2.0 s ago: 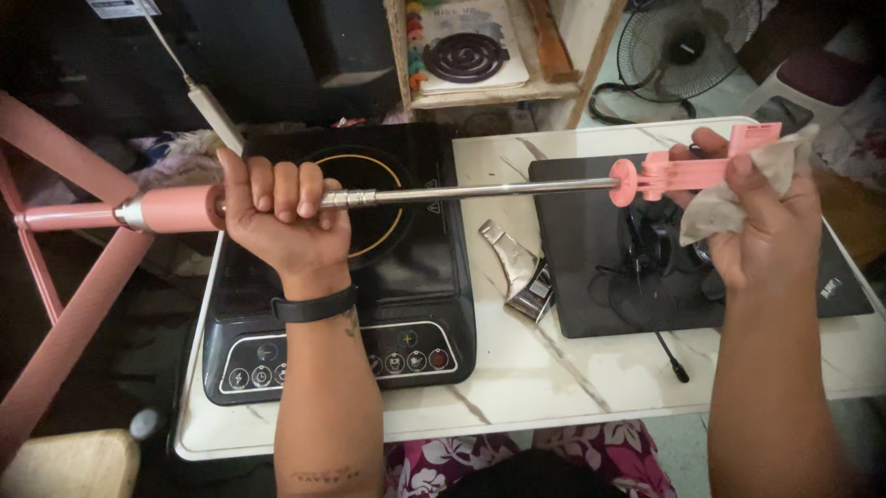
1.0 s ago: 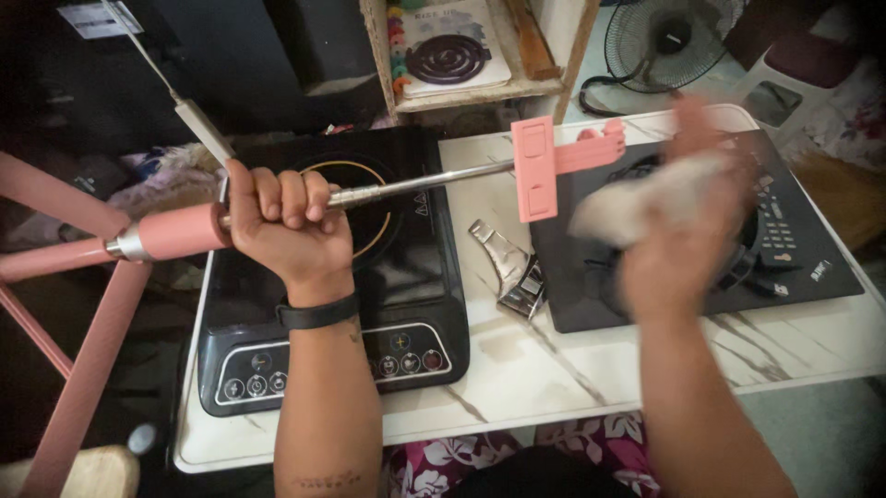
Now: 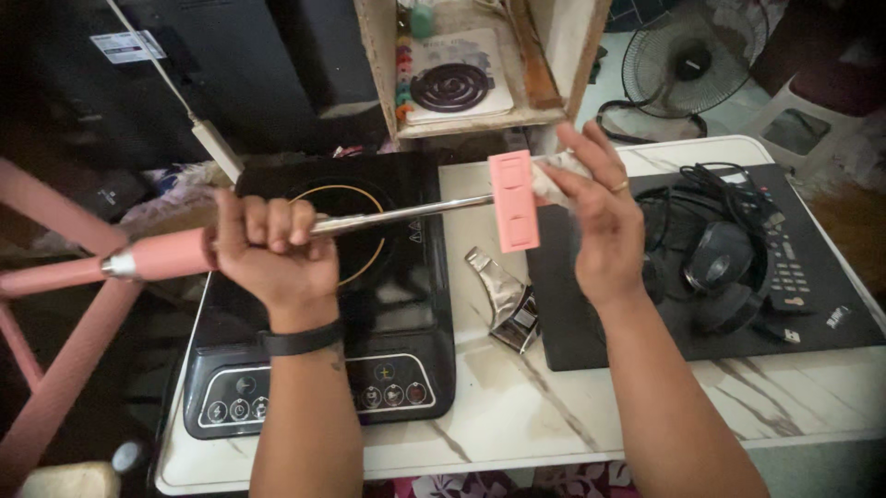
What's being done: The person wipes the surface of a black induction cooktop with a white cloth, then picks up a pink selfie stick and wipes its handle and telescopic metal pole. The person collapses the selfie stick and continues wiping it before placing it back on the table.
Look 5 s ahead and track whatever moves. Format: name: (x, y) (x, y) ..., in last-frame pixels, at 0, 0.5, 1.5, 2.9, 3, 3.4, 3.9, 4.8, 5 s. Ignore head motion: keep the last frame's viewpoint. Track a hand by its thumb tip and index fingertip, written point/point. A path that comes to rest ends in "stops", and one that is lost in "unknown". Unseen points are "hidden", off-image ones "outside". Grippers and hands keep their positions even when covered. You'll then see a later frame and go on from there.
white cloth: (561, 176) (607, 159) (597, 182) (599, 182) (590, 186) (559, 208) (571, 206) (597, 177) (553, 182)
left hand: (214, 194)/(254, 237) (208, 198)/(255, 248) (153, 252)/(239, 235) (191, 215)/(245, 275) (180, 215)/(240, 273) (175, 222)/(233, 269) (167, 213)/(242, 233) (177, 215)/(232, 266) (167, 217)/(227, 266)
right hand: (581, 200)/(547, 173) (613, 169)/(608, 147) (589, 175)/(599, 160) (615, 165)/(593, 150) (630, 156)/(592, 144) (563, 183)/(552, 177) (576, 181)/(587, 169) (628, 156)/(576, 153) (590, 176)/(568, 145)

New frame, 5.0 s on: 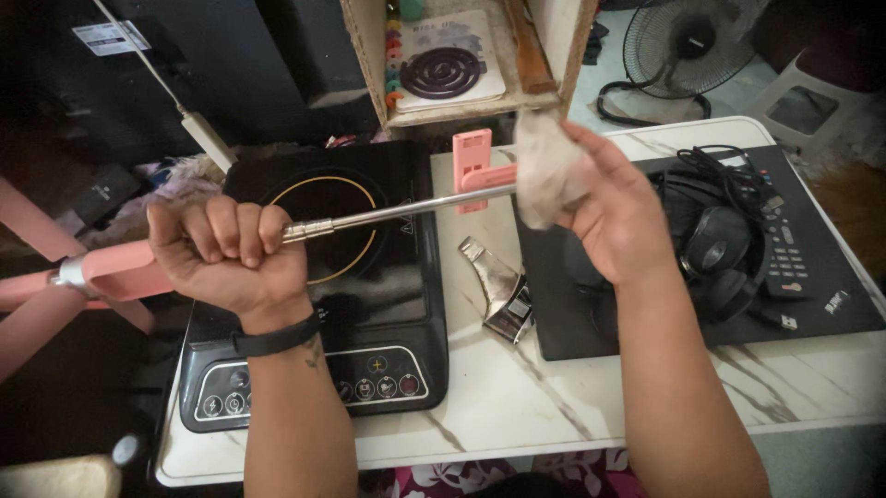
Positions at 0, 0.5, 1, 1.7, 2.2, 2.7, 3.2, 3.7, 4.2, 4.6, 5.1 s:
pink selfie stick tripod: (307, 230) (324, 238) (332, 231) (362, 234) (350, 229) (312, 223) (320, 222) (314, 218) (317, 223) (325, 231) (326, 234)
white cloth: (545, 169) (570, 168) (468, 218) (432, 234) (433, 227) (505, 192) (515, 196) (668, 129) (575, 167) (568, 170) (556, 223)
left hand: (146, 213)/(212, 262) (166, 214)/(230, 265) (195, 202)/(240, 250) (239, 193)/(275, 245) (225, 188)/(262, 238) (191, 192)/(218, 240) (197, 194)/(228, 239) (190, 193)/(222, 239) (189, 200)/(224, 244) (183, 209)/(230, 263) (188, 206)/(232, 261)
right hand: (584, 163)/(562, 130) (591, 151)/(571, 158) (484, 228)/(477, 208) (448, 237)/(441, 217) (450, 220)/(441, 211) (537, 198)/(526, 174) (550, 193)/(531, 168) (672, 152)/(685, 121) (581, 155)/(567, 143) (577, 175)/(559, 154) (557, 194)/(549, 186)

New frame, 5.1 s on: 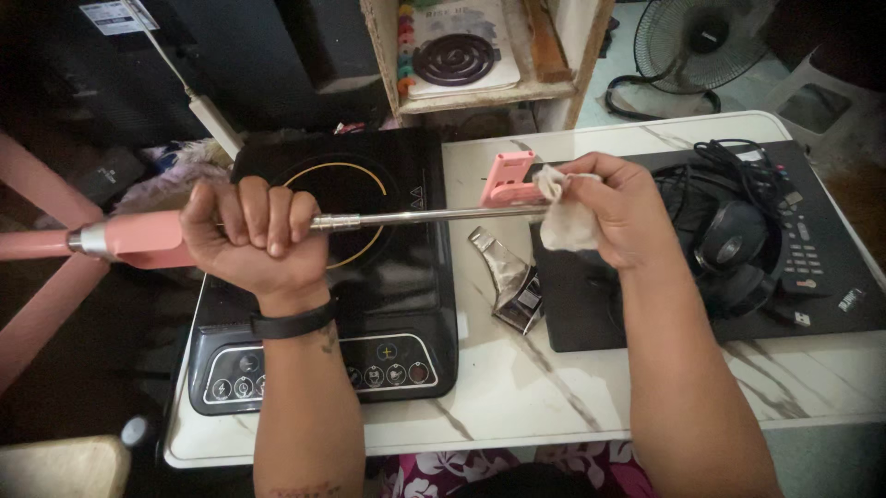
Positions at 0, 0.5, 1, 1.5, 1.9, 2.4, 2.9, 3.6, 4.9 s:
pink selfie stick tripod: (332, 221) (339, 230) (333, 231) (321, 220) (322, 210) (322, 207) (340, 203) (335, 196) (326, 165)
white cloth: (565, 214) (540, 236) (539, 228) (644, 153) (558, 170) (662, 136) (557, 185) (648, 156) (454, 193)
left hand: (192, 189)/(236, 247) (205, 190)/(244, 250) (200, 189)/(239, 250) (188, 190)/(224, 239) (192, 184)/(227, 232) (198, 175)/(230, 226) (218, 163)/(247, 218) (196, 160)/(240, 209) (274, 148)/(309, 151)
right hand: (567, 185)/(558, 176) (537, 224)/(530, 177) (537, 215)/(541, 203) (705, 121)/(666, 104) (584, 151)/(579, 133) (713, 136)/(653, 106) (587, 165)/(585, 149) (662, 137)/(607, 111) (482, 193)/(482, 136)

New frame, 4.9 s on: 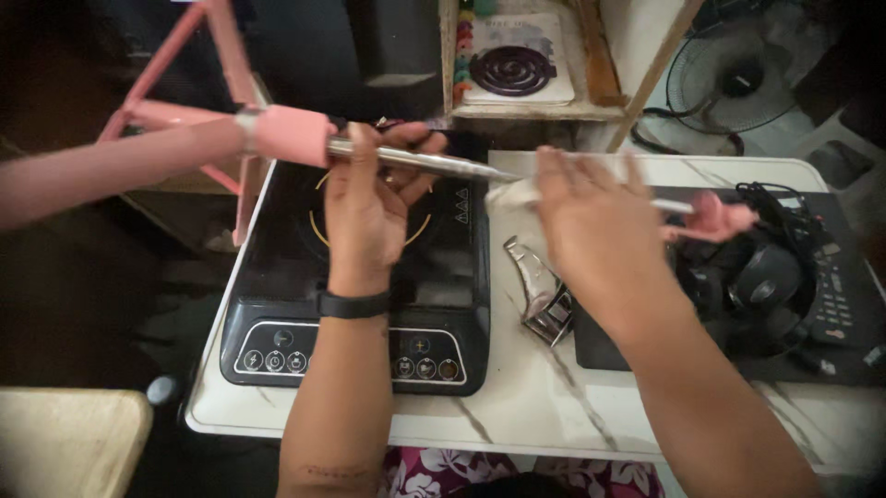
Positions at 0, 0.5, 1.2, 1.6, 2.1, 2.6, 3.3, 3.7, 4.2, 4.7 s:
pink selfie stick tripod: (395, 155) (405, 138) (388, 146) (394, 152) (335, 177) (345, 198) (336, 193) (334, 184) (299, 160) (378, 142)
white cloth: (512, 198) (545, 166) (399, 179) (429, 188) (547, 241) (696, 244) outside (870, 163) (740, 200) (617, 235)
left hand: (352, 132)/(381, 139) (321, 137)/(398, 92) (341, 142)/(373, 109) (334, 139)/(369, 111) (230, 151)/(269, 129) (245, 152)/(257, 146) (194, 160)/(232, 161) (161, 187)/(201, 171) (80, 147)/(132, 82) (347, 109)/(350, 109)
right hand: (539, 201)/(549, 147) (562, 152)/(572, 152) (424, 183)/(422, 146) (451, 195)/(461, 166) (580, 237)/(563, 218) (746, 221)/(725, 216) (875, 256)/outside (847, 155)/(881, 138) (670, 193)/(686, 134) (647, 190)/(648, 168)

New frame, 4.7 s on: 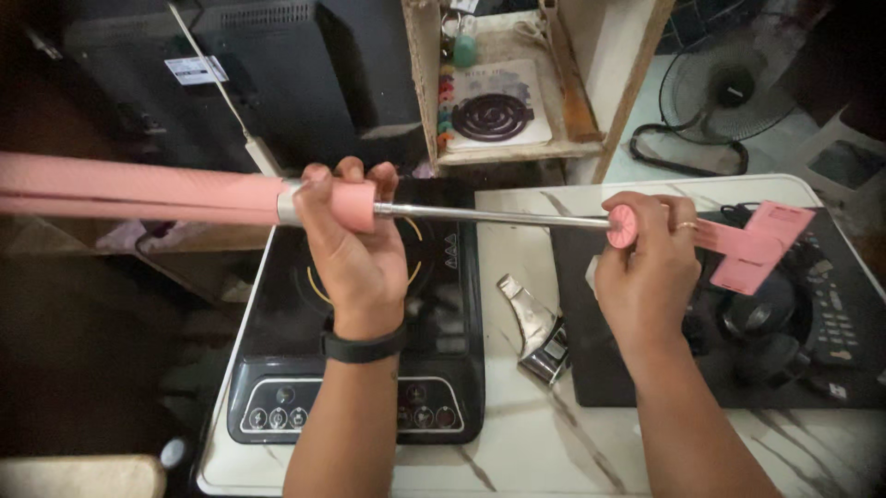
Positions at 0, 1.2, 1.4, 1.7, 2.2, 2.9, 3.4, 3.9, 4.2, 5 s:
pink selfie stick tripod: (353, 206) (412, 250) (414, 255) (378, 289) (379, 245) (357, 276) (377, 209) (401, 208) (382, 217) (417, 230)
white cloth: (594, 273) (519, 284) (518, 287) (564, 257) (609, 300) (563, 288) (574, 289) (548, 293) (551, 276) (602, 251)
left hand: (320, 181)/(325, 179) (479, 237)/(471, 225) (484, 239)/(476, 225) (498, 241)/(473, 224) (435, 220)/(431, 215) (478, 266)/(517, 225) (502, 245)/(525, 229) (483, 236)/(509, 225) (505, 242)/(507, 223) (479, 234)/(480, 217)
right hand: (618, 227)/(615, 207) (544, 271)/(553, 192) (540, 271)/(548, 193) (563, 274)/(587, 193) (646, 207)/(630, 219) (525, 289)/(560, 248) (535, 331)/(570, 230) (494, 304)/(555, 225) (514, 303)/(546, 227) (571, 263)/(579, 218)

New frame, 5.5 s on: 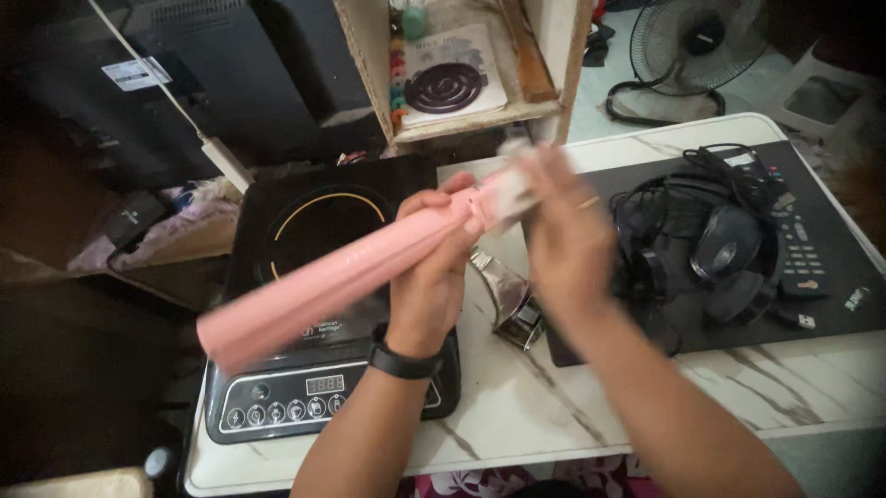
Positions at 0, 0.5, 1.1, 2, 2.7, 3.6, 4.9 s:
pink selfie stick tripod: (374, 260) (385, 263) (440, 119) (484, 246) (438, 229) (411, 221) (445, 234)
white cloth: (512, 187) (553, 161) (600, 175) (602, 187) (618, 182) (546, 178) (610, 183)
left hand: (467, 228)/(440, 199) (490, 237)/(464, 207) (484, 192)/(408, 122) (509, 273)/(474, 232) (449, 258)/(430, 212) (387, 230)/(388, 217) (461, 252)/(442, 217)
right hand: (554, 210)/(539, 159) (582, 196)/(561, 137) (621, 153)/(629, 137) (599, 169)/(601, 193) (636, 165)/(628, 152) (549, 212)/(549, 166) (643, 186)/(636, 156)

